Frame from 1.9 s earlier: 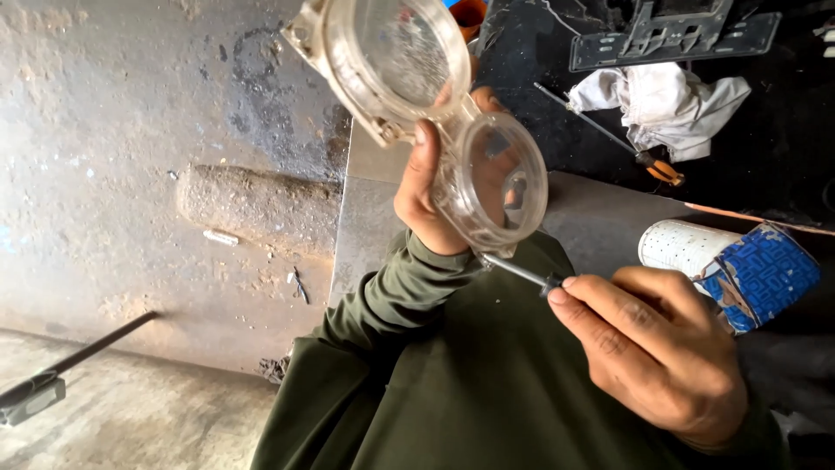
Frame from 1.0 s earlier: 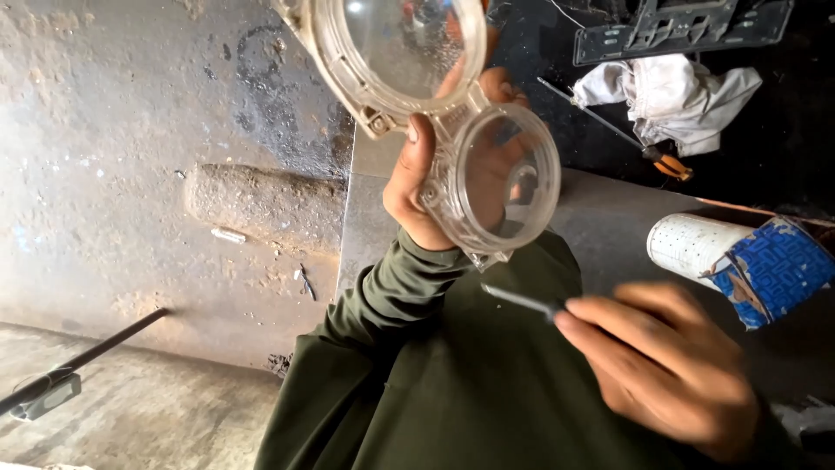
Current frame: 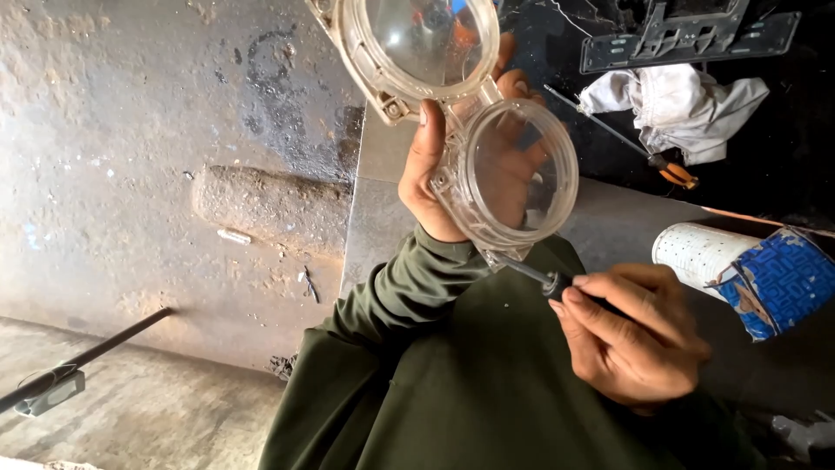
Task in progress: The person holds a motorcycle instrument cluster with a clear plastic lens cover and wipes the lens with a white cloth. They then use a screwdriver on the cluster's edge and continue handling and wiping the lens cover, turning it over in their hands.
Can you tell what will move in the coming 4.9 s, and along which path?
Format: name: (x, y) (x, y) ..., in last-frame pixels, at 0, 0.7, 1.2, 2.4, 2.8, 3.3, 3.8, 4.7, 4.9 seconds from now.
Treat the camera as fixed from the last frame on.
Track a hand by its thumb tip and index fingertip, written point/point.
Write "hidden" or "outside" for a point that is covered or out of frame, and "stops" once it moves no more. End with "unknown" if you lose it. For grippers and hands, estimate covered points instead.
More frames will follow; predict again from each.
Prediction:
clear twin-dial plastic lens cover: (467, 102) (467, 103) (473, 111) (442, 115) (462, 111) (480, 113) (458, 109) (497, 110) (496, 93)
black-handled screwdriver: (558, 286) (561, 294) (567, 292) (567, 294) (563, 294) (575, 294) (623, 298) (600, 228) (585, 188)
left hand: (417, 111)/(500, 68) (421, 117)/(489, 63) (431, 123)/(497, 57) (407, 139)/(468, 68) (450, 136)/(495, 84) (488, 139)/(510, 95) (410, 101)/(498, 70) (452, 103)/(556, 99) (448, 88)/(545, 63)
right hand: (552, 291)/(570, 287) (569, 303)/(568, 310) (561, 298)/(578, 296) (575, 309)/(572, 310) (576, 312)/(559, 307) (595, 328)/(578, 306) (625, 313)/(640, 301) (585, 225)/(582, 213) (576, 187)/(578, 184)

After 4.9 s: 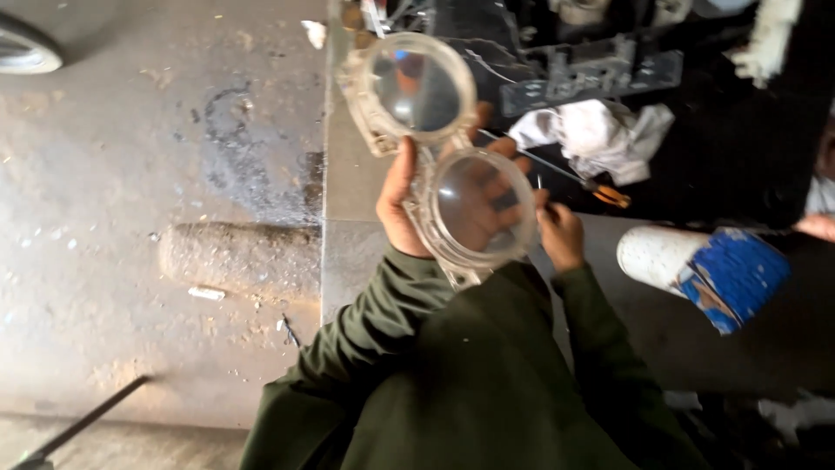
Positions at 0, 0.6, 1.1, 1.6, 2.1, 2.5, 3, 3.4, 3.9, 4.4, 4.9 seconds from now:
clear twin-dial plastic lens cover: (444, 144) (459, 122) (488, 99) (543, 93) (551, 98) (523, 84) (392, 133) (408, 170) (423, 171) (412, 163) (414, 182)
black-handled screwdriver: (549, 209) (534, 159) hidden hidden hidden hidden (513, 182) stops
white cloth: (598, 137) (598, 137) (670, 133) outside outside (833, 136) (650, 158) (644, 145) (635, 150) stops
left hand: (398, 142)/(485, 114) (431, 123)/(479, 85) (485, 106)/(493, 54) (558, 100)/(532, 32) (580, 119)/(536, 31) (518, 97)/(530, 18) (374, 147)/(402, 80) (394, 185)/(409, 121) (410, 188)/(426, 114) (401, 183)/(416, 109) (403, 201)/(412, 130)
right hand: (539, 210)/(541, 207) (535, 164)/(544, 160) (695, 154)/(685, 156) (596, 200)/(620, 177) (624, 179)/(623, 162) (691, 186)/(693, 171) (697, 156)/(697, 154) (556, 170)/(555, 164) (506, 175)/(509, 147) (534, 176)/(534, 175) (516, 172)/(520, 169)

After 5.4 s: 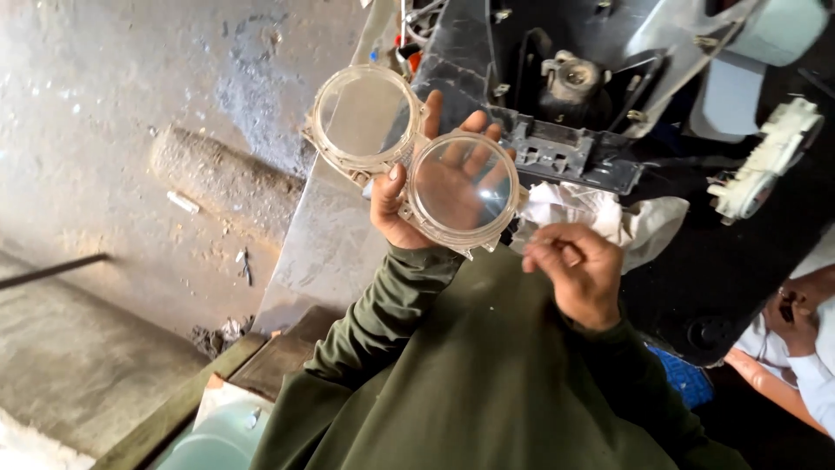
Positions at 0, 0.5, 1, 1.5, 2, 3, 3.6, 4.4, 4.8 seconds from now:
clear twin-dial plastic lens cover: (410, 153) (423, 159) (432, 164) (436, 152) (446, 158) (443, 155) stops
small clear plastic mounting tab: (526, 244) (518, 269) (520, 261) (523, 255) (523, 252) (525, 250) stops
left hand: (394, 171)/(437, 95) (417, 184)/(439, 85) (437, 196)/(437, 78) (440, 182)/(444, 72) (456, 193)/(447, 75) (446, 183)/(446, 75) (449, 187)/(440, 82) (445, 179)/(442, 73) (442, 178)/(441, 75)
right hand: (540, 245)/(538, 234) (529, 278)/(533, 252) (531, 268)/(534, 245) (533, 264)/(534, 245) (535, 253)/(539, 218) (536, 253)/(540, 240) (541, 250)/(544, 248) (536, 255)/(528, 230) (542, 250)/(539, 229)

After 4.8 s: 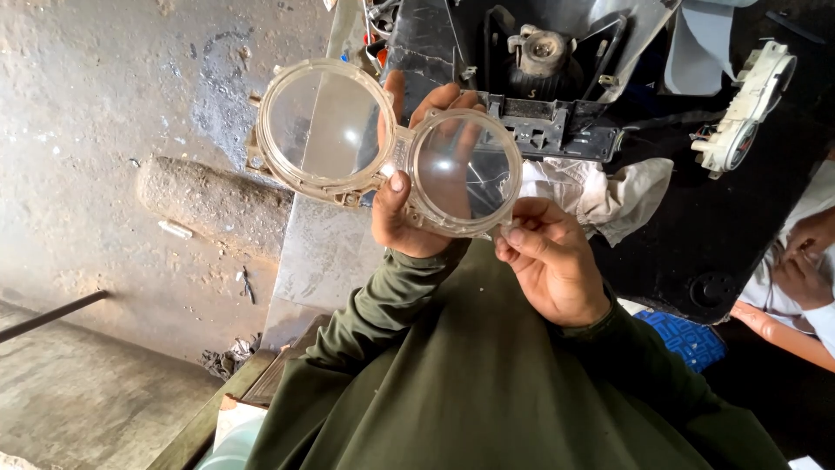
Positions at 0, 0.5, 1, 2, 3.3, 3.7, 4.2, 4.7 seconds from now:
clear twin-dial plastic lens cover: (399, 150) (404, 156) (401, 154) (403, 155) (400, 142) (406, 162) (442, 239) (463, 231)
small clear plastic mounting tab: (504, 230) (500, 234) (497, 237) (497, 237) (495, 257) (489, 281) hidden hidden
left hand: (400, 178)/(390, 75) (410, 185)/(392, 78) (404, 180)/(393, 76) (408, 185)/(395, 76) (385, 170)/(424, 73) (383, 204)/(442, 82) (404, 288)/(505, 185) (443, 291)/(551, 180)
right hand: (519, 234)/(514, 213) (512, 235)/(513, 219) (509, 240)/(511, 233) (516, 235)/(515, 222) (513, 267)/(508, 247) (498, 290)/(489, 271) (508, 275)/(513, 245) (537, 237)/(514, 200)

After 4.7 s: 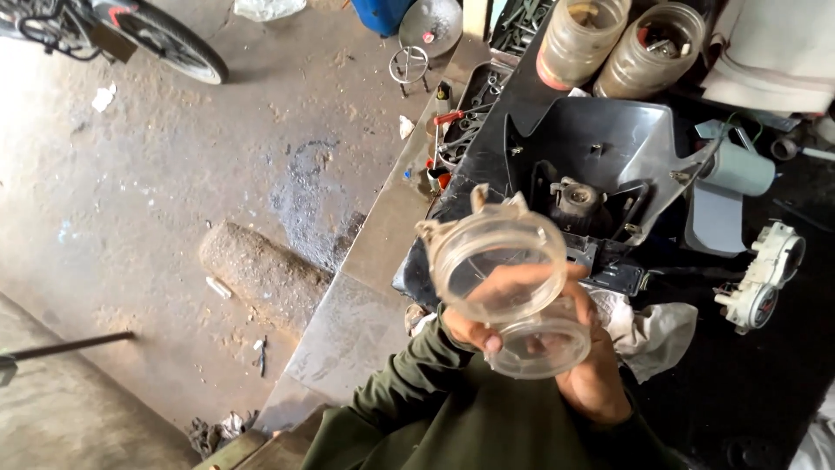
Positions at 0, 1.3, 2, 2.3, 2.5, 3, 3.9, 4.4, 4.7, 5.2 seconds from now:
clear twin-dial plastic lens cover: (511, 298) (465, 225) (466, 230) stops
small clear plastic mounting tab: hidden (530, 351) (532, 349) (531, 346) (528, 341) (531, 333) stops
left hand: (489, 344)/(584, 270) (459, 246)/(502, 188) (450, 244)/(492, 196) (455, 246)/(497, 197) (461, 250)/(498, 198) (467, 260)/(483, 192) (460, 254)/(478, 190) (465, 259)/(484, 190) (465, 261)/(483, 189) (460, 252)/(491, 193)
right hand: (569, 329)/(551, 296) (533, 362)/(530, 344) (536, 361)/(538, 342) (541, 351)/(546, 338) (540, 345)/(544, 336) (542, 336)/(556, 323) (544, 339)/(532, 333) (542, 339)/(530, 339) (542, 338)/(531, 339) (543, 338)/(531, 346)

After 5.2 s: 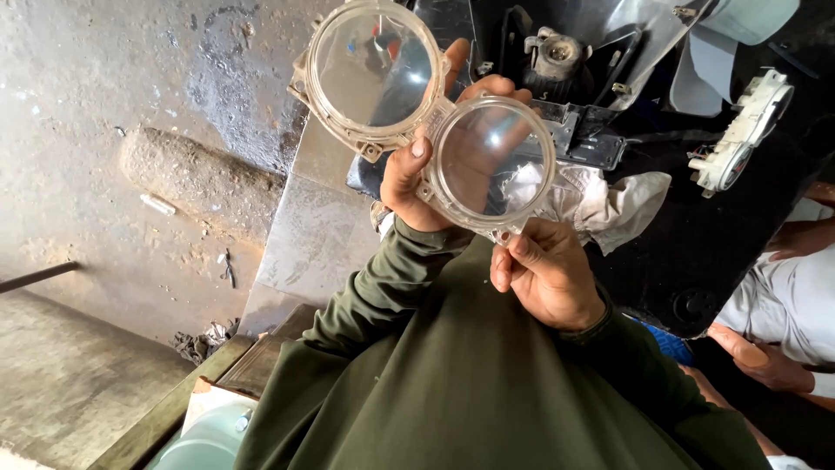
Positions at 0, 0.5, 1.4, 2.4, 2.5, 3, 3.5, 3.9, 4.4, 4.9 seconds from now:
clear twin-dial plastic lens cover: (429, 120) (428, 119) (411, 126) (413, 139) (414, 138) (413, 141) (429, 144) (432, 141) (438, 136) (491, 118)
small clear plastic mounting tab: (505, 235) (512, 232) (513, 218) (523, 229) (525, 227) (532, 235) (529, 246) (547, 237) (630, 173) hidden
left hand: (420, 148)/(458, 54) (420, 141)/(450, 54) (413, 153)/(416, 54) (402, 159)/(421, 68) (402, 156)/(426, 71) (392, 151)/(432, 83) (401, 152)/(451, 87) (410, 136)/(459, 85) (433, 129)/(472, 124) (489, 159)/(464, 135)
right hand: (523, 239)/(508, 248) (533, 233)/(514, 242) (531, 227)/(512, 231) (542, 238)/(526, 238) (546, 236)/(528, 236) (552, 245)/(534, 244) (549, 262)/(523, 248) (554, 248)/(550, 239) (624, 190)/(628, 179) (586, 210)/(572, 139)

